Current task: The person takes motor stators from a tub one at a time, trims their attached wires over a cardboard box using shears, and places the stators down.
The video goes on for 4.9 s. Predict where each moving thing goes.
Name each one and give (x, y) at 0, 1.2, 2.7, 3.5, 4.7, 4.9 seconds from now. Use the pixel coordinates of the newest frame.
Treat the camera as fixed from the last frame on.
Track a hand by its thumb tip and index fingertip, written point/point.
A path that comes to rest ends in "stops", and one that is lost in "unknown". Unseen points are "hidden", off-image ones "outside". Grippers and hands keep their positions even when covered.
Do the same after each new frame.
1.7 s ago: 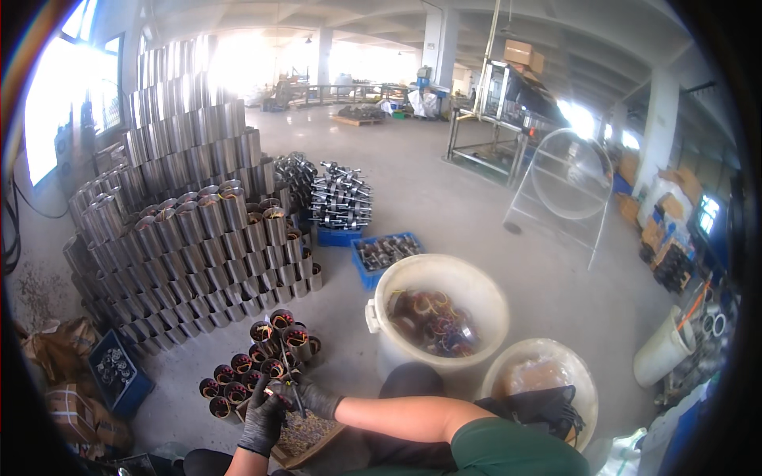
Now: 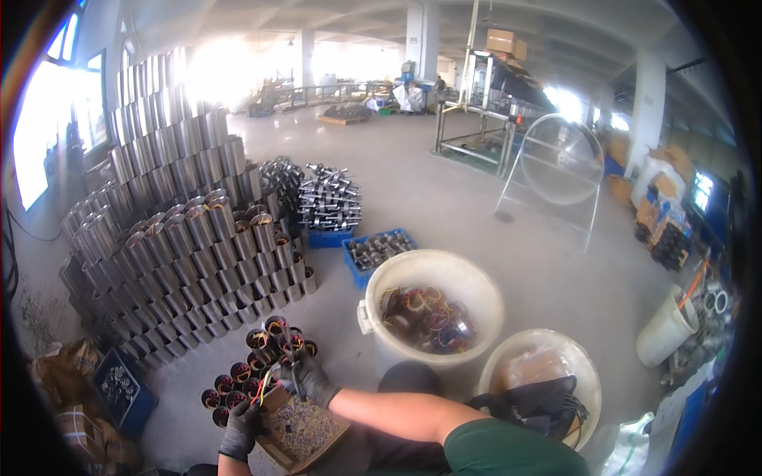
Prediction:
metal shears with dark handles: (293, 367) (303, 392) (289, 422) (292, 417) (298, 413) (295, 408)
motor stator with colored wires: (282, 376) (272, 402) (273, 443) (274, 445) (265, 437) (206, 417)
left hand: (257, 407)/(262, 409) (256, 397)/(258, 393) (265, 417)/(267, 419) (273, 423)/(273, 423) (256, 417)/(258, 415) (189, 422)/(188, 410)
right hand: (276, 369)/(278, 352) (290, 411)/(288, 384) (298, 432)/(295, 428) (298, 426)/(296, 421) (292, 418)/(294, 419) (286, 416)/(288, 410)

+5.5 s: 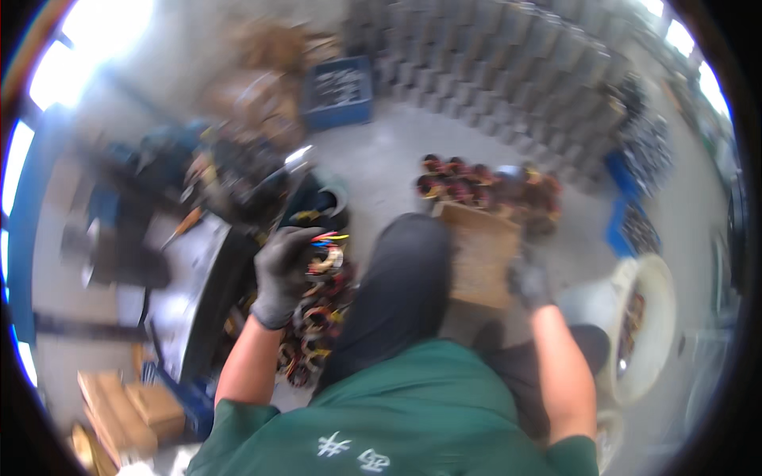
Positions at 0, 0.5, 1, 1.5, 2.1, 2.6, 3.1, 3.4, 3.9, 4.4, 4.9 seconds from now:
metal shears with dark handles: (524, 253) (514, 242) (587, 231) (649, 277) (641, 289) (662, 274) (538, 237) (536, 242) (571, 262) (540, 262) (533, 249)
motor stator with colored wires: (324, 256) (276, 341) hidden hidden hidden hidden hidden hidden hidden hidden hidden
motor stator with colored wires: hidden hidden hidden hidden hidden (645, 257) (518, 252) (516, 246) (553, 242) (519, 250) (479, 240)
left hand: (311, 247)/(311, 234) (270, 324)/(269, 322) (266, 331)/(260, 325) (393, 191)/(400, 172) (502, 230)/(508, 217) (534, 244)/(542, 228) (516, 274)/(520, 257) (498, 250)/(500, 251) (480, 182)/(480, 187) (525, 230)/(532, 226) (505, 226)/(502, 229)
right hand: (508, 264)/(509, 253) (512, 255)/(514, 252) (587, 218)/(576, 225) (648, 296)/(653, 291) (632, 304)/(642, 298) (651, 264)/(662, 260) (522, 245)/(536, 232) (518, 245)/(534, 232) (562, 245)/(574, 242) (531, 248)/(544, 238) (523, 253)/(523, 245)

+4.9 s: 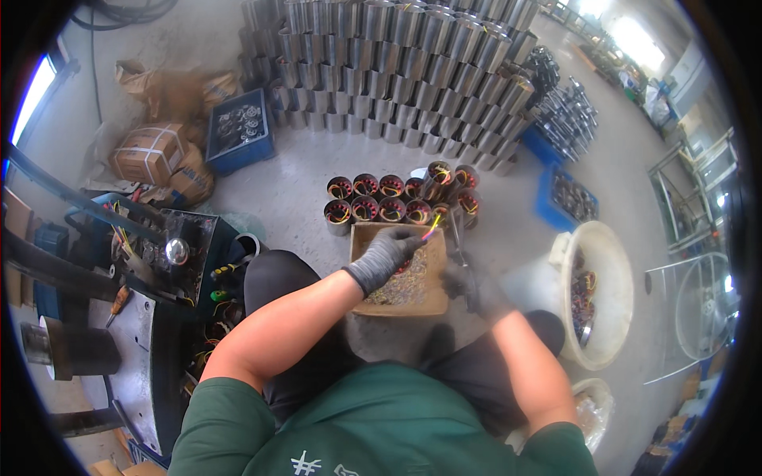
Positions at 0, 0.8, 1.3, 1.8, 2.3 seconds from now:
metal shears with dark handles: (461, 256) (430, 271) (428, 274) (440, 270) (597, 254)
motor stator with colored wires: (401, 261) (395, 259) (377, 271) (384, 279) (316, 180)
left hand: (425, 241)/(424, 244) (407, 240)/(404, 240) (400, 249)/(397, 247) (403, 260)/(398, 256) (278, 166)/(282, 162)
right hand: (450, 264)/(450, 253) (435, 281)/(434, 292) (427, 275)/(424, 277) (430, 279)/(430, 283) (592, 250)/(592, 249)

